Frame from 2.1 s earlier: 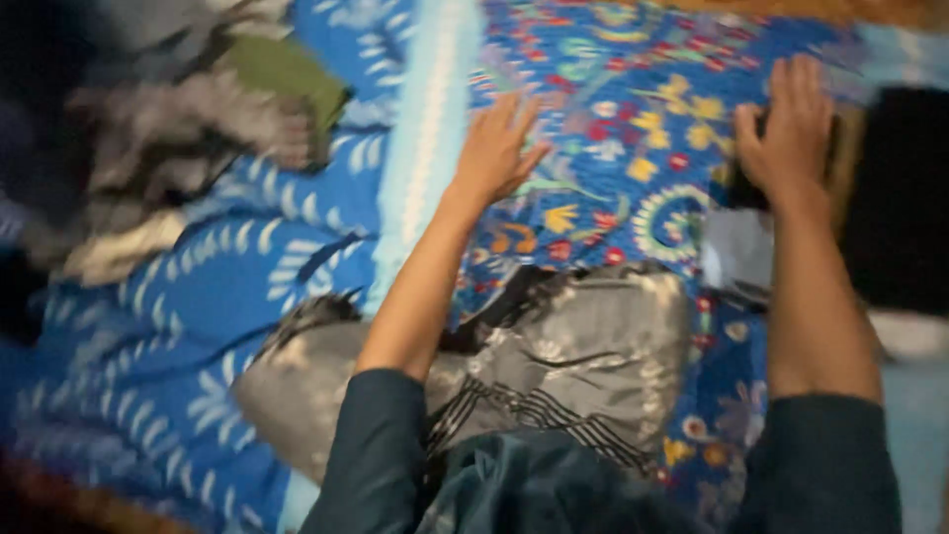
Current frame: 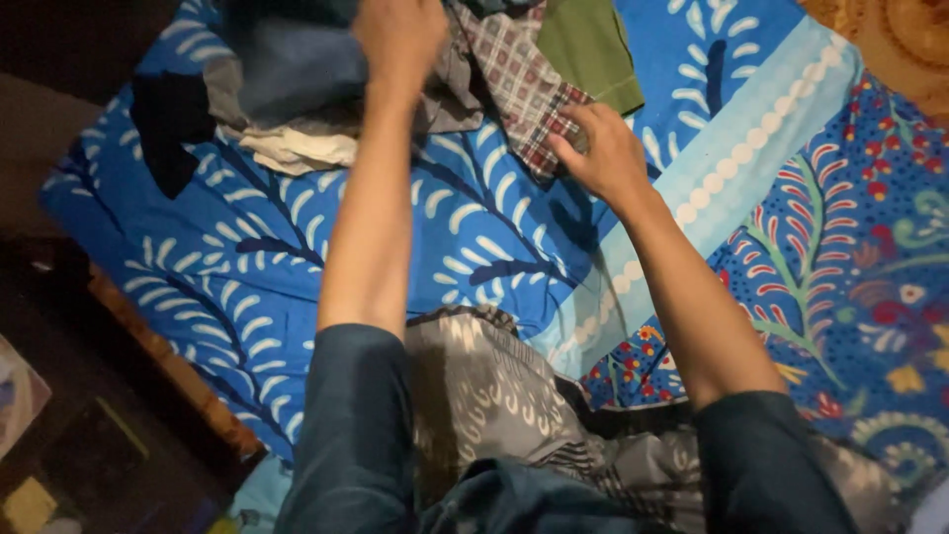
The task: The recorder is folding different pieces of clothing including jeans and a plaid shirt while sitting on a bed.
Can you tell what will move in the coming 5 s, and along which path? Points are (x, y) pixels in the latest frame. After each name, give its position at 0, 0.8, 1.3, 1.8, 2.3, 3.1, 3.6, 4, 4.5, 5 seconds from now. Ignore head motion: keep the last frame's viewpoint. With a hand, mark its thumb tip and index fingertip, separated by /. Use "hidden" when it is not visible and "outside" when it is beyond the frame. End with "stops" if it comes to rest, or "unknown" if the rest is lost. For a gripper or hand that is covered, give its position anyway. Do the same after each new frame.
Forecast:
blue denim jeans: hidden (661, 238) (708, 339) (731, 351) (712, 343) (660, 349) (792, 385) (838, 340) (773, 361) (805, 400)
right hand: (555, 140)/(567, 111) (686, 236)/(694, 226) (728, 341)/(736, 370) (730, 295)/(718, 310) (721, 307)/(716, 317) (792, 372)/(774, 362) (689, 413)/(687, 398) (906, 362)/(935, 347) (826, 328)/(859, 319) (778, 331)/(814, 302)

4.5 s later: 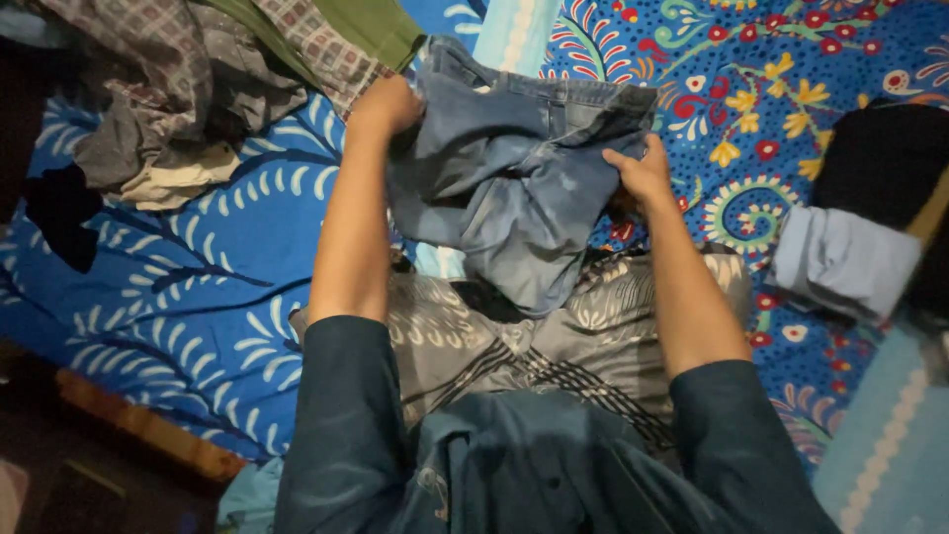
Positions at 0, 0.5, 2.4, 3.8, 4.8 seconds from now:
blue denim jeans: (516, 178) (504, 183) hidden (458, 137) (457, 157)
left hand: (418, 98)/(402, 96) (554, 102)/(547, 22) unknown
right hand: (605, 152)/(630, 134) (556, 166)/(563, 129) unknown

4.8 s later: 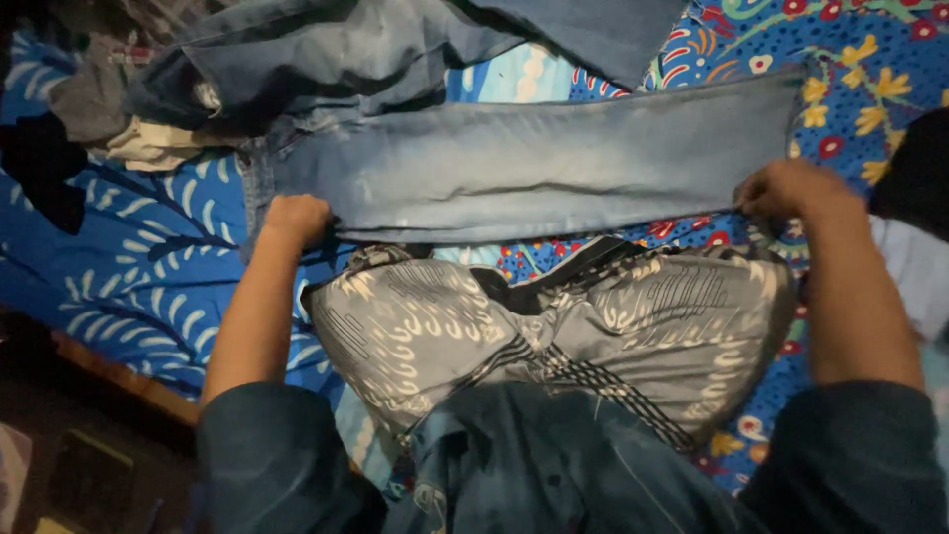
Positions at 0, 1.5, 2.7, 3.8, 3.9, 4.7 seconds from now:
blue denim jeans: (474, 126) (469, 121) (455, 154) (446, 155) (445, 149) (451, 146)
left hand: (321, 217)/(317, 218) (491, 156)/(486, 115) (340, 232)/(331, 211) (382, 256)/(376, 249) (382, 256)/(379, 248) (347, 245)/(329, 237)
right hand: (749, 207)/(744, 194) (517, 156)/(517, 109) (572, 181)/(571, 174) (426, 254)/(425, 240) (435, 256)/(432, 239) (466, 230)/(475, 225)

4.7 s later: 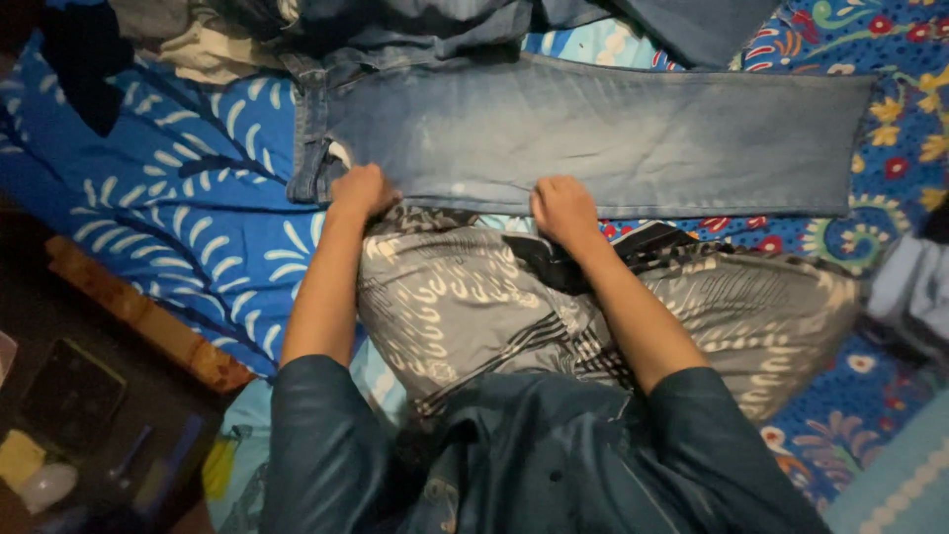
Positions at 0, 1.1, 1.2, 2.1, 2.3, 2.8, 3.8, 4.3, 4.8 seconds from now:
blue denim jeans: (526, 104) (525, 71) (525, 71) (572, 87) (560, 107) (563, 118) (579, 128) (566, 129) (567, 144)
left hand: (396, 195)/(378, 184) (378, 39)/(362, 38) outside (319, 12)/outside (335, 123)/(340, 109) (385, 170)/(375, 159) (499, 10)/(488, 4) (602, 95)/(617, 46) (607, 89)/(588, 16)
right hand: (531, 196)/(540, 192) (740, 77)/(772, 38) (742, 50)/(773, 15) outside (923, 102)/(918, 74) (804, 182)/(812, 163) (831, 75)/(834, 70) (613, 76)/(616, 30) (820, 101)/(860, 51)

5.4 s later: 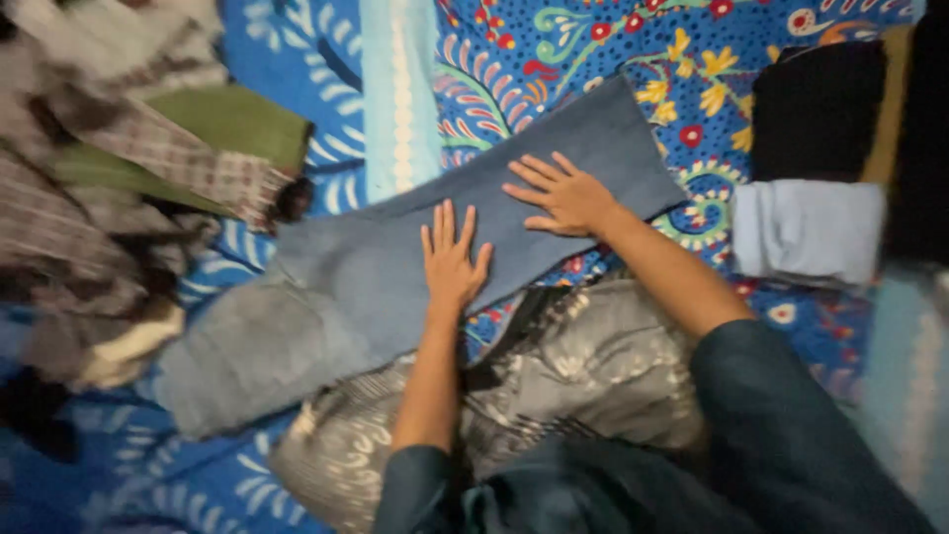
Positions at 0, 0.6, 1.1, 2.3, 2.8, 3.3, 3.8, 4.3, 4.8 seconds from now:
blue denim jeans: (423, 267) (409, 287) (380, 304) (375, 299) (386, 284) (414, 262) (417, 252) (384, 268) (434, 241)
left hand: (486, 249)/(466, 209) (327, 284)/(295, 268) (229, 345)/(184, 343) (195, 416)/(203, 406) (220, 359)/(213, 353) (333, 344)/(322, 319) (295, 318)/(280, 321) (264, 324)/(250, 314) (402, 307)/(364, 276)
right hand: (524, 233)/(502, 191) (453, 238)/(434, 203) (354, 314)/(332, 281) (301, 347)/(277, 322) (289, 313)/(291, 304) (349, 298)/(349, 262) (319, 303)/(307, 263) (321, 299)/(314, 269) (443, 212)/(438, 216)

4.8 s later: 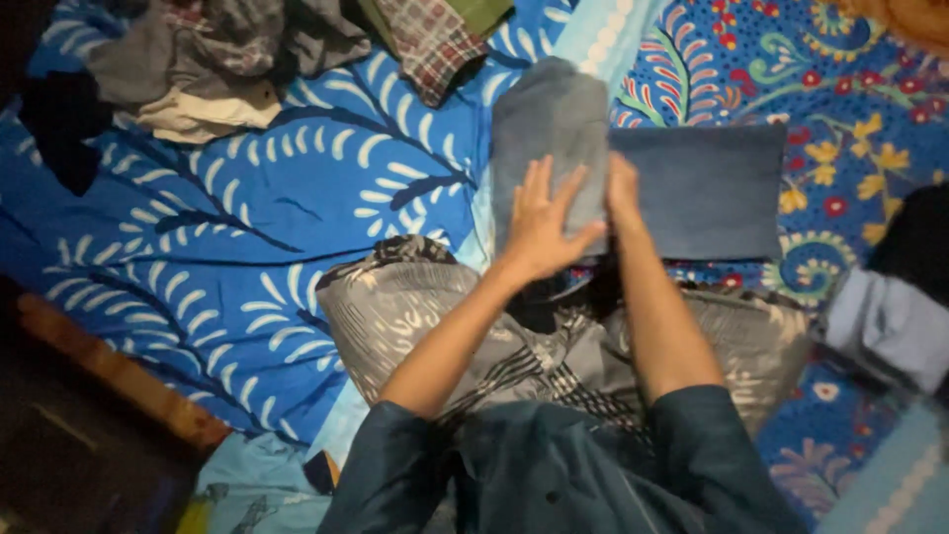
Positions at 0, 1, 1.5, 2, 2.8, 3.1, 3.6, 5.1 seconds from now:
blue denim jeans: (615, 178) (634, 188) (628, 184) (547, 199) (612, 182) (614, 183) (614, 186) (914, 209)
left hand: (596, 222)/(576, 171) (536, 213)/(513, 188) (562, 191)/(526, 166) (523, 211)/(499, 189) (587, 152)/(542, 130) (591, 156)/(548, 130) (643, 209)/(616, 154) (843, 208)/(796, 158)
right hand: (608, 158)/(594, 158) (627, 167)/(651, 139) (596, 193)/(620, 155) (559, 188)/(535, 185) (648, 153)/(691, 128) (646, 154)/(685, 115) (624, 155)/(628, 112) outside

